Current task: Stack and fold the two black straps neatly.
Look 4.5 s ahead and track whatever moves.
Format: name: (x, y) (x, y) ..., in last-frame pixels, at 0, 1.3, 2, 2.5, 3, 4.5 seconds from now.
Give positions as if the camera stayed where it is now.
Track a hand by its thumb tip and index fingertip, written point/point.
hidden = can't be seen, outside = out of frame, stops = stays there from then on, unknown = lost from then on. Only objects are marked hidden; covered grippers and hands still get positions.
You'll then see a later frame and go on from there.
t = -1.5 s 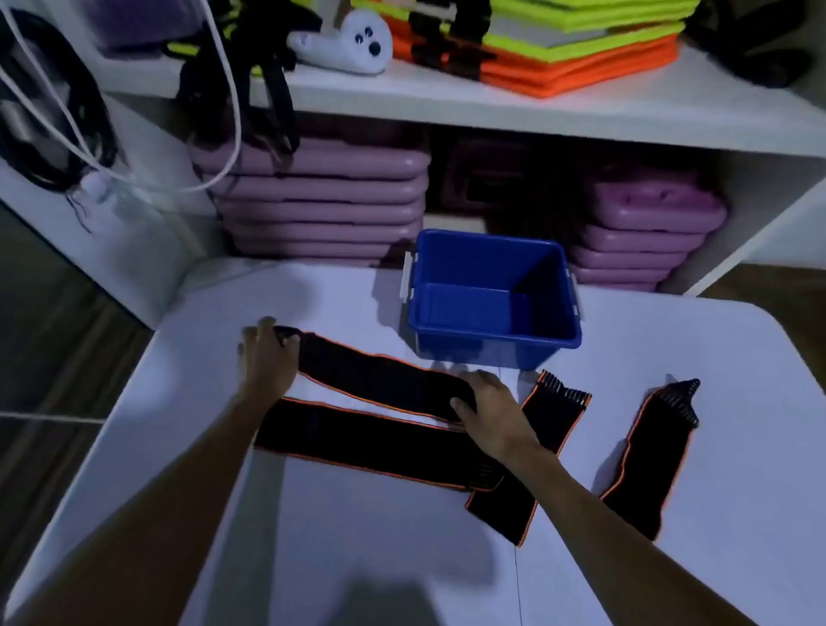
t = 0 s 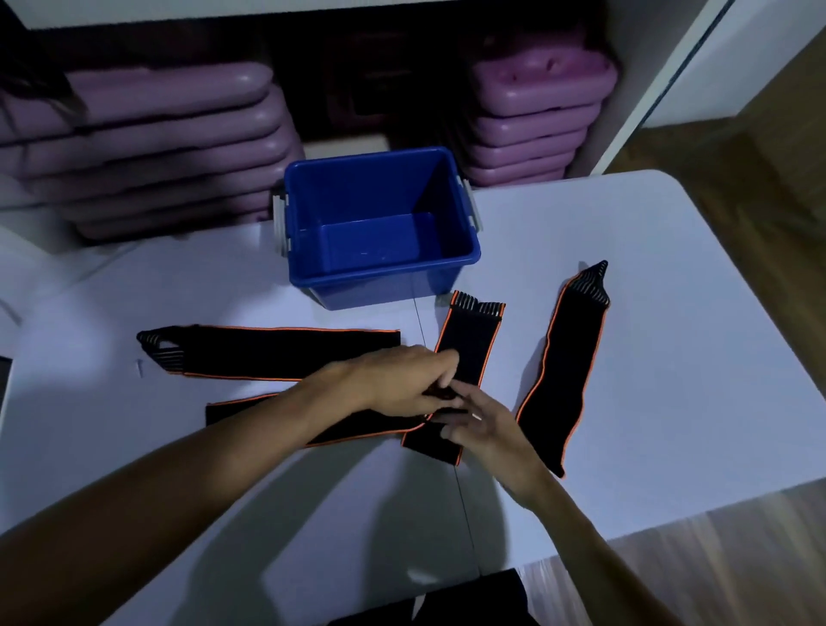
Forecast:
black strap with orange edges: (274, 352) (262, 364) (265, 396) (259, 409) (260, 407) (278, 415)
black strap with orange edges: (333, 423) (263, 359) (267, 393) (261, 408) (262, 406) (279, 414)
left hand: (447, 400)/(440, 381) (148, 343)/(139, 337) (175, 319)/(180, 314) (305, 514)/(297, 490) (306, 521)/(307, 500) (291, 507)/(277, 472)
right hand: (444, 433)/(437, 388) (337, 389)/(340, 346) (288, 500)/(307, 424) (338, 494)/(326, 464) (339, 499)/(328, 476) (322, 483)/(316, 453)

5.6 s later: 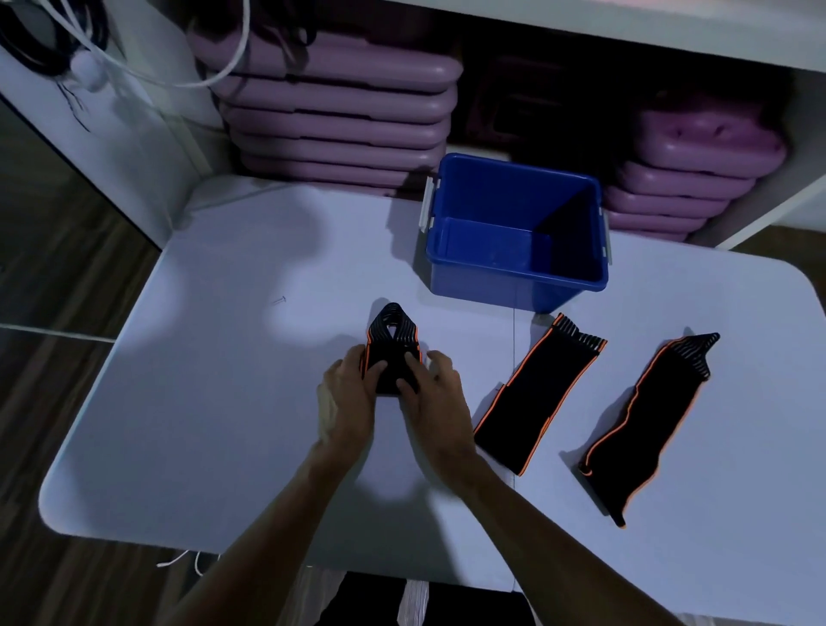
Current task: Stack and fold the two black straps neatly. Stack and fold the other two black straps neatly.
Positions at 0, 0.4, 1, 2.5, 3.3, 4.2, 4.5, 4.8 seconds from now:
black strap with orange edges: (391, 354) (402, 308) stops
black strap with orange edges: (391, 352) (402, 307) stops
black strap with orange edges: (538, 394) (538, 394) (514, 398) (400, 428) stops
black strap with orange edges: (645, 423) (645, 423) (645, 423) (645, 423) (605, 423) (419, 391) (396, 410) (400, 411)
left hand: (377, 359)/(369, 357) (393, 325)/(381, 304) (596, 322)/(552, 337) (437, 362)/(434, 347) (716, 376)/(712, 351) (327, 335)/(331, 315) (287, 368)/(284, 351) (282, 369)/(274, 359)
right hand: (405, 379)/(411, 354) (418, 343)/(424, 306) (577, 410)/(605, 390) (586, 402)/(583, 398) (706, 448)/(719, 431) (491, 400)/(503, 404) (444, 406)/(439, 382) (453, 406)/(444, 391)

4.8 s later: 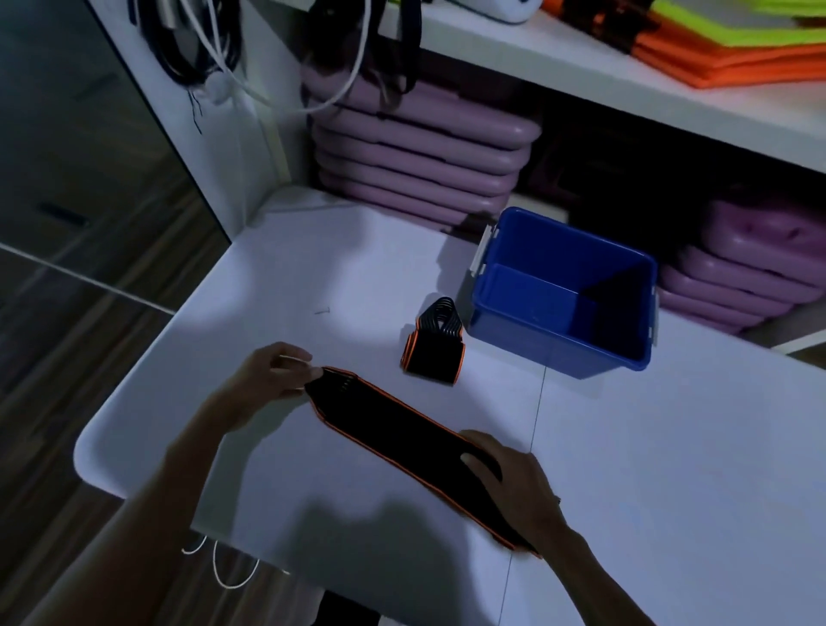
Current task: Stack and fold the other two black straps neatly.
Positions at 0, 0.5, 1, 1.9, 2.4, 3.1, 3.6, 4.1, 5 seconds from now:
black strap with orange edges: (413, 454) (413, 454) (398, 440) (394, 433) (385, 427) (382, 419) (390, 421) stops
black strap with orange edges: (413, 443) (426, 439) (420, 440) (406, 456) (424, 474) (422, 476) (427, 477) (426, 465) (420, 449)
left hand: (314, 377)/(308, 365) (319, 379)/(307, 377) (299, 373)/(302, 374) (427, 556)/(421, 515) (478, 593)/(455, 543) (443, 549)/(443, 536) (442, 540)/(430, 519) (425, 545)/(424, 514) (411, 488)/(402, 474)
right hand: (468, 452)/(461, 433) (492, 440)/(482, 430) (469, 524)/(478, 473) (481, 577)/(469, 520) (497, 582)/(470, 519) (470, 533)/(463, 517) (470, 521)/(451, 503) (466, 541)/(451, 485) (434, 463)/(431, 444)

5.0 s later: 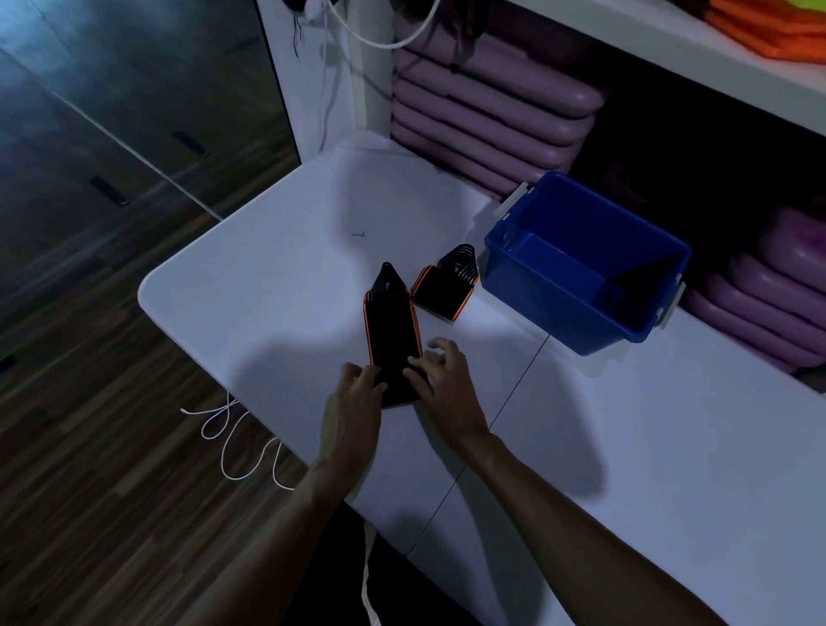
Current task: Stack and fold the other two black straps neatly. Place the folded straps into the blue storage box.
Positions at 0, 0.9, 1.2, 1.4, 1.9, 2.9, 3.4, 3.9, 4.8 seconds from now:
black strap with orange edges: (445, 285) (445, 285) (445, 285) (445, 285) (445, 285) (445, 285) (445, 285) (445, 285) (446, 329)
black strap with orange edges: (445, 284) (445, 284) (445, 284) (445, 284) (445, 284) (445, 284) (445, 284) (445, 284) (448, 327)
black strap with orange edges: (392, 338) (398, 332) (403, 333) (405, 333) (404, 337) (514, 220) (539, 256) (541, 245) (541, 245)
black strap with orange edges: (392, 337) (398, 330) (403, 332) (406, 332) (405, 337) (515, 219) (540, 256) (542, 245) (542, 245)
left hand: (381, 380)/(378, 370) (380, 333)/(367, 338) (377, 345)/(380, 352) (378, 344)/(385, 345) (387, 345)/(375, 374) (508, 224)/(518, 174) (549, 235)/(569, 219) (441, 238)/(434, 236) (441, 296)/(428, 319)
right hand: (408, 370)/(413, 358) (414, 349)/(420, 334) (412, 355)/(416, 345) (414, 355)/(413, 342) (414, 353)/(412, 353) (525, 247)/(566, 215) (546, 267)/(562, 251) (530, 243)/(529, 239) (453, 333)/(459, 319)

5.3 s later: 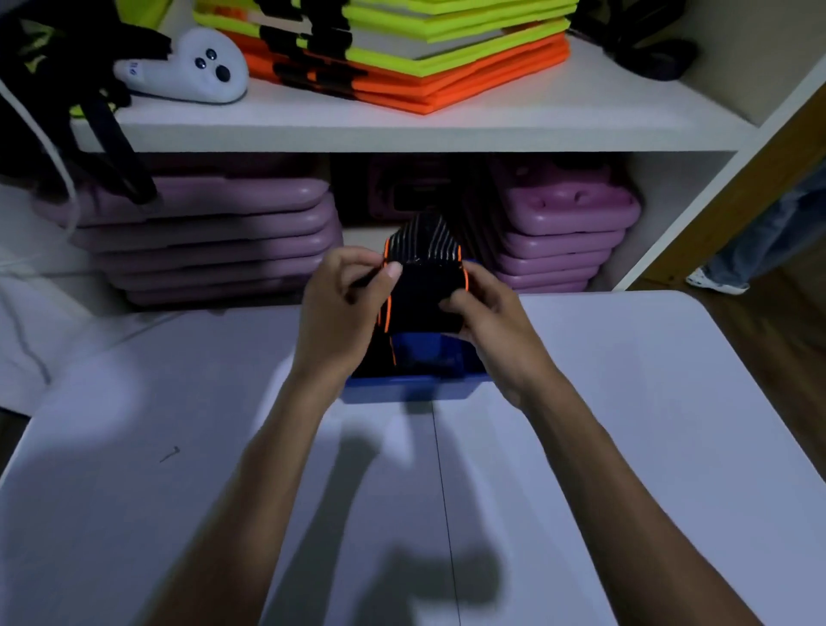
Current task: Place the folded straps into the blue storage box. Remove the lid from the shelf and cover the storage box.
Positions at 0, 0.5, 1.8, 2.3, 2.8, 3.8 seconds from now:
black strap with orange edges: (425, 284) (425, 349) hidden hidden (493, 281) hidden
black strap with orange edges: (425, 281) (425, 347) hidden hidden (493, 281) hidden
blue lid with black handle: hidden hidden hidden hidden (535, 120) (406, 326)
left hand: (396, 266)/(385, 265) (415, 329)/(408, 329) unknown
right hand: (447, 305)/(431, 279) (430, 345)/(427, 347) unknown

